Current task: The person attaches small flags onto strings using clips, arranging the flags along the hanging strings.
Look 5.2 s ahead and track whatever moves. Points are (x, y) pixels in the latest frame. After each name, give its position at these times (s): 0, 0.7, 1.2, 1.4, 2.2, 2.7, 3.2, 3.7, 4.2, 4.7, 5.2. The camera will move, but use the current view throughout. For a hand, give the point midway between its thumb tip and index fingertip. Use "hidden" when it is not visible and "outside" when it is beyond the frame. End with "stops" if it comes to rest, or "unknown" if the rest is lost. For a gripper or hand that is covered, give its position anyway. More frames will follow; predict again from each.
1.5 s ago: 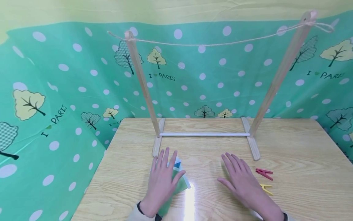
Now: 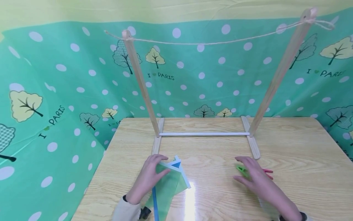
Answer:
light green triangular flag: (165, 188) (165, 188) (165, 185) (165, 185) (166, 184) (167, 184) (167, 184) (170, 184) (173, 184) (172, 182) (172, 180)
lime green clip: (242, 169) (242, 169) (242, 169) (242, 169) (242, 169) (242, 169) (242, 168) (242, 168) (243, 168) (242, 166) (244, 162)
right hand: (234, 169) (236, 171) (237, 173) (237, 173) (240, 174) (241, 174) (240, 172) (240, 172) (241, 172) (241, 169) (241, 165)

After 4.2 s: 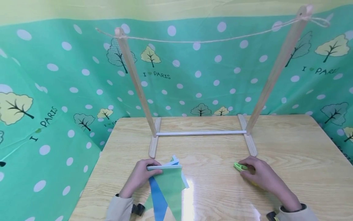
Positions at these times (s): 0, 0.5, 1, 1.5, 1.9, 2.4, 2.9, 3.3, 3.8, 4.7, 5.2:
light green triangular flag: (170, 185) (170, 183) (170, 180) (172, 175) (172, 174) (174, 164) (175, 160) (176, 156) (179, 156) (183, 150) (184, 150)
lime green clip: (240, 167) (240, 165) (241, 161) (242, 156) (242, 151) (236, 147) (232, 142) (229, 139) (222, 129) (212, 122) (205, 118)
left hand: (160, 170) (158, 168) (159, 166) (159, 163) (159, 160) (157, 153) (157, 150) (158, 148) (160, 146) (163, 139) (165, 138)
right hand: (239, 170) (238, 168) (238, 163) (238, 159) (238, 153) (234, 150) (232, 145) (230, 140) (222, 130) (211, 122) (207, 120)

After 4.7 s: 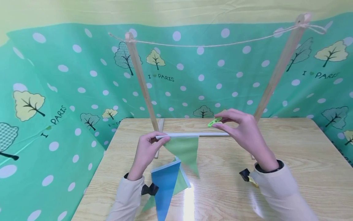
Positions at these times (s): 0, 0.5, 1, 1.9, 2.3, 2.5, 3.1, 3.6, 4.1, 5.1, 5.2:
light green triangular flag: (186, 149) (187, 149) (187, 147) (187, 140) (188, 138) (188, 136) (188, 127) (187, 123) (185, 116) (186, 102) (185, 100)
lime green clip: (214, 123) (208, 118) (206, 117) (201, 110) (200, 109) (198, 107) (197, 99) (192, 94) (189, 85) (184, 66) (184, 64)
left hand: (167, 139) (169, 137) (169, 135) (169, 129) (170, 126) (171, 124) (169, 116) (166, 111) (166, 103) (165, 86) (165, 85)
right hand: (213, 123) (210, 120) (206, 118) (202, 111) (200, 108) (198, 106) (195, 99) (190, 92) (187, 84) (181, 63) (181, 62)

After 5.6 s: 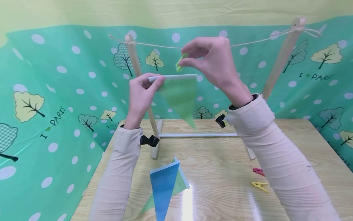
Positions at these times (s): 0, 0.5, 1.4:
light green triangular flag: (181, 93) (180, 85) (174, 74)
lime green clip: (181, 62) (178, 50) (169, 44)
left hand: (162, 76) (160, 69) (152, 57)
right hand: (178, 56) (176, 41) (164, 32)

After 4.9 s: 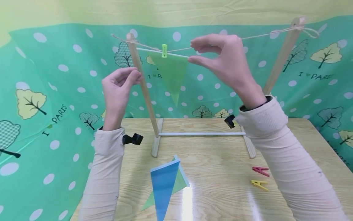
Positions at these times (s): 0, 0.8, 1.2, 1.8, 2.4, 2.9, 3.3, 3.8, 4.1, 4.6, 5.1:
left hand: (135, 69) (136, 88) (137, 97) (137, 111) (137, 123) (137, 133) (140, 137) (146, 141) (149, 145) (153, 150) (157, 155)
right hand: (188, 52) (200, 70) (207, 81) (213, 93) (225, 104) (231, 117) (235, 125) (241, 133) (242, 139) (248, 146) (256, 151)

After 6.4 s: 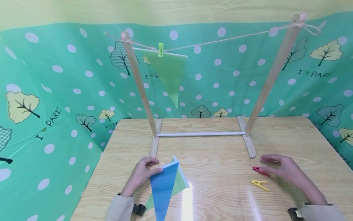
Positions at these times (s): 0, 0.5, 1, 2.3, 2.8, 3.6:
blue triangular flag: (163, 185) (163, 185) (163, 185) (162, 185) (162, 183) (167, 175)
red clip: (260, 170) (260, 169) (260, 169) (262, 163) (262, 159) (264, 154)
right hand: (260, 165) (259, 168) (259, 169) (261, 166) (260, 162) (259, 156)

